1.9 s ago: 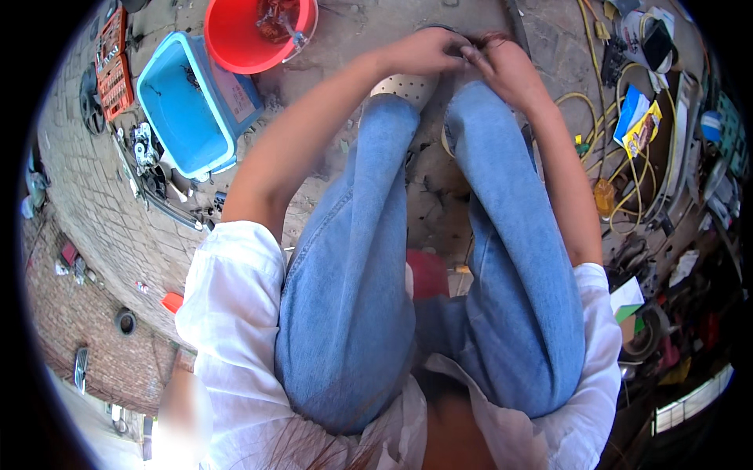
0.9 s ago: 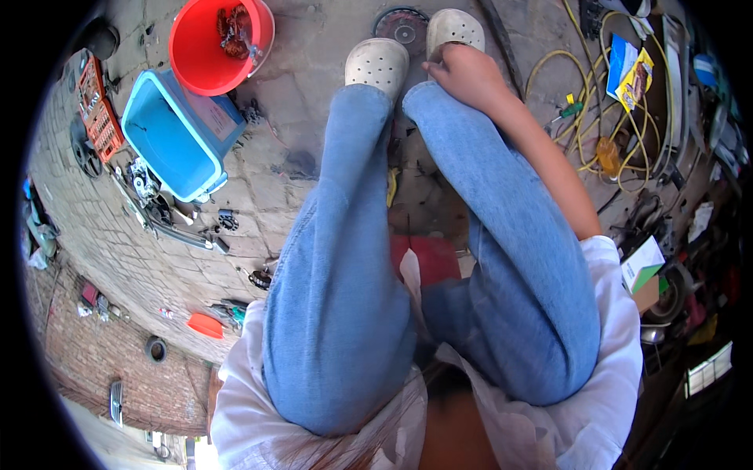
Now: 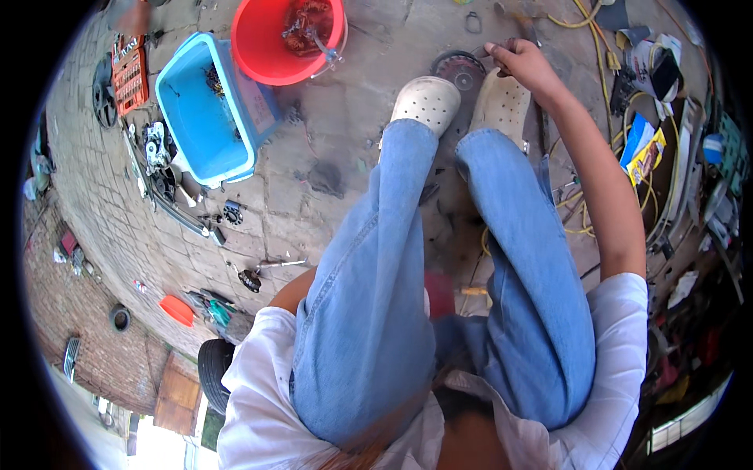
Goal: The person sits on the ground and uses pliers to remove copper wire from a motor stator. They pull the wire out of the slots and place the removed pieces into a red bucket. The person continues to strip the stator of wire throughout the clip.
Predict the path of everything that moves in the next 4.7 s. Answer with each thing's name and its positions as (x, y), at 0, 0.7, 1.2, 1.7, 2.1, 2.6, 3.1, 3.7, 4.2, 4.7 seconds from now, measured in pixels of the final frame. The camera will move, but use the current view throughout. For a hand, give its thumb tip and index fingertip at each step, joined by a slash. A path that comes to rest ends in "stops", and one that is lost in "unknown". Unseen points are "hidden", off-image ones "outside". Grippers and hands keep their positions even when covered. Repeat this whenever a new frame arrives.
green and yellow pliers: hidden (319, 188) (419, 90) (428, 76) (440, 77) (447, 82) (445, 77) (443, 77) (426, 75) (434, 78)
coil of thin copper wire: (514, 45) (494, 34) (489, 34) hidden hidden hidden hidden hidden hidden hidden
left hand: (368, 228)/(360, 221) (328, 204)/(317, 199) (408, 119)/(381, 118) (410, 100)/(380, 103) (420, 101)/(388, 94) (415, 104)/(395, 95) (416, 99)/(391, 97) (425, 90)/(392, 79) (411, 94)/(391, 102) (422, 105)/(413, 93)
right hand: (485, 47)/(494, 62) (468, 36)/(473, 51) (462, 38)/(467, 51) (459, 35)/(468, 45) (453, 43)/(455, 45) (453, 45)/(455, 47) (446, 44)/(452, 45) (447, 47)/(454, 46) (455, 53)/(458, 51) (487, 30)/(486, 43)

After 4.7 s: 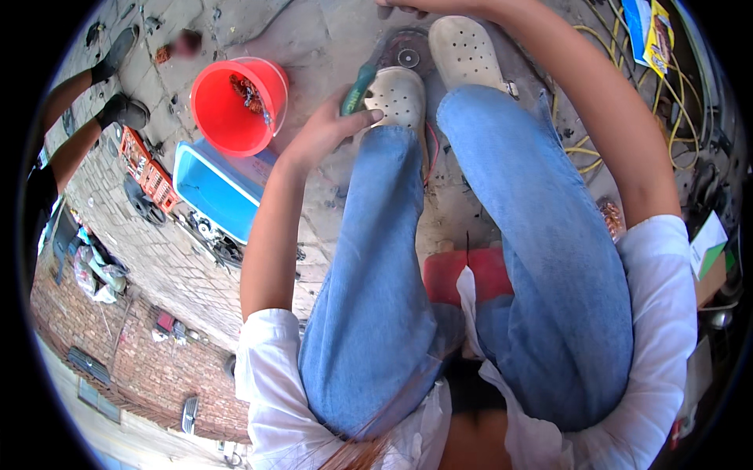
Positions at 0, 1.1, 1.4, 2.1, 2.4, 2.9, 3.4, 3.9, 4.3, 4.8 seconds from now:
green and yellow pliers: (364, 80) hidden hidden (336, 157) stops
coil of thin copper wire: hidden (434, 106) (434, 145) (464, 71) (458, 66) (473, 63) (485, 59) (489, 70) (491, 91) (487, 77)
left hand: (372, 109)/(369, 97) (370, 105)/(385, 107) (387, 89)/(404, 97) (452, 102)/(467, 91) (454, 105)/(457, 69) (456, 102)/(457, 82) (451, 94)/(456, 80) (453, 103)/(461, 97) (468, 122)/(461, 103) (463, 111)/(438, 71)
right hand: (382, 2)/(397, 12) (431, 127)/(435, 138) (423, 181)/(435, 210) (485, 16)/(416, 16) (458, 20)/(398, 32) (496, 13)/(442, 11) (512, 8)/outside (514, 22)/(479, 13) (516, 30)/(492, 38) (504, 27)/(464, 39)

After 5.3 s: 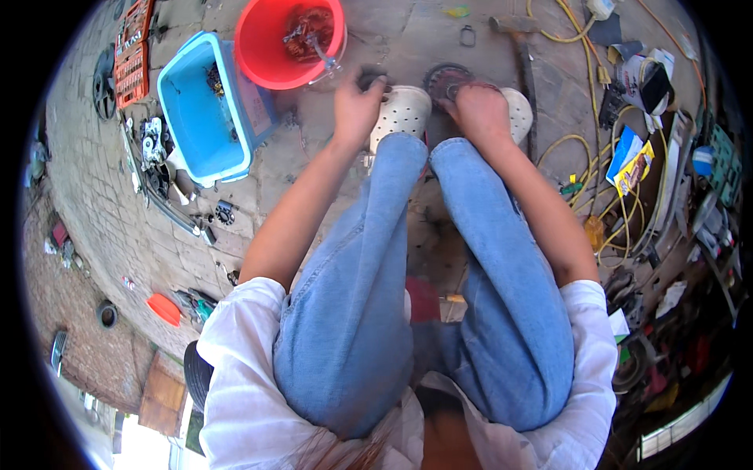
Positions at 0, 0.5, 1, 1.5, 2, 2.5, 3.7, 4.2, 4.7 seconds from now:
round motor stator with copper windings: (449, 86) (451, 86) (448, 95) (453, 98) (451, 103) (455, 108) (440, 121) (424, 125) (255, 188)
coil of thin copper wire: (482, 83) (497, 82) (534, 104) (532, 110) (526, 111) (534, 117) (547, 147) (526, 134) (527, 120)
left hand: (380, 80)/(379, 75) (365, 91)/(360, 84) (458, 125)/(431, 53) (479, 144)/(438, 54) (480, 156)/(434, 41) (474, 167)/(441, 42) (435, 164)/(457, 71) (407, 141)/(444, 93) (229, 222)/(261, 143)
right hand: (449, 101)/(467, 102) (461, 99)/(476, 92) (479, 120)/(489, 92) (481, 127)/(487, 98) (479, 129)/(478, 96) (483, 137)/(486, 99) (468, 171)/(493, 124) (453, 161)/(472, 123) (488, 121)/(490, 117)

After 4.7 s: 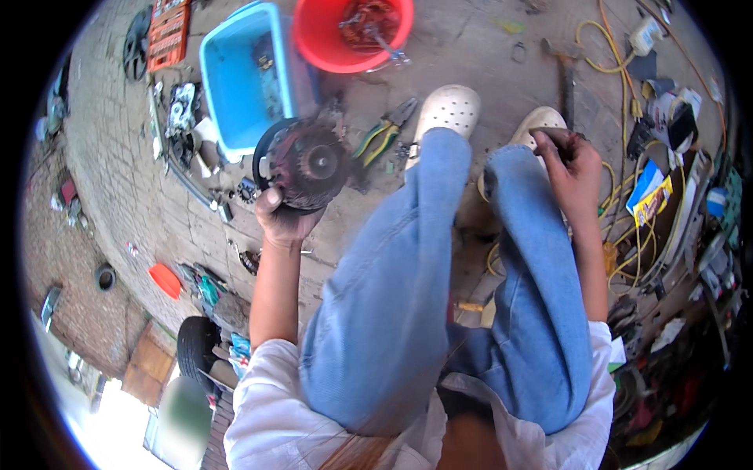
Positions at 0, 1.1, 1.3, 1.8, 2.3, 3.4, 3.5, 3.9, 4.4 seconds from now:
round motor stator with copper windings: (302, 164) (152, 362) (159, 355) (172, 362) (182, 347) (141, 350) (144, 348) (168, 357) (205, 386)
left hand: (275, 193)/(313, 120) (159, 397)/(119, 320) (160, 392)/(127, 322) (173, 390)/(153, 340) (178, 373)/(161, 321) (144, 410)/(114, 243) (144, 405)/(115, 248) (167, 384)/(146, 324) (209, 405)/(184, 372)
right hand: (538, 137)/(539, 134) (475, 283)/(493, 280) (488, 267)/(504, 259) (590, 282)/(597, 260) (416, 80)/(414, 91) (396, 110)/(409, 115) (403, 100)/(416, 110) (521, 111)/(498, 108) (619, 249)/(596, 252)

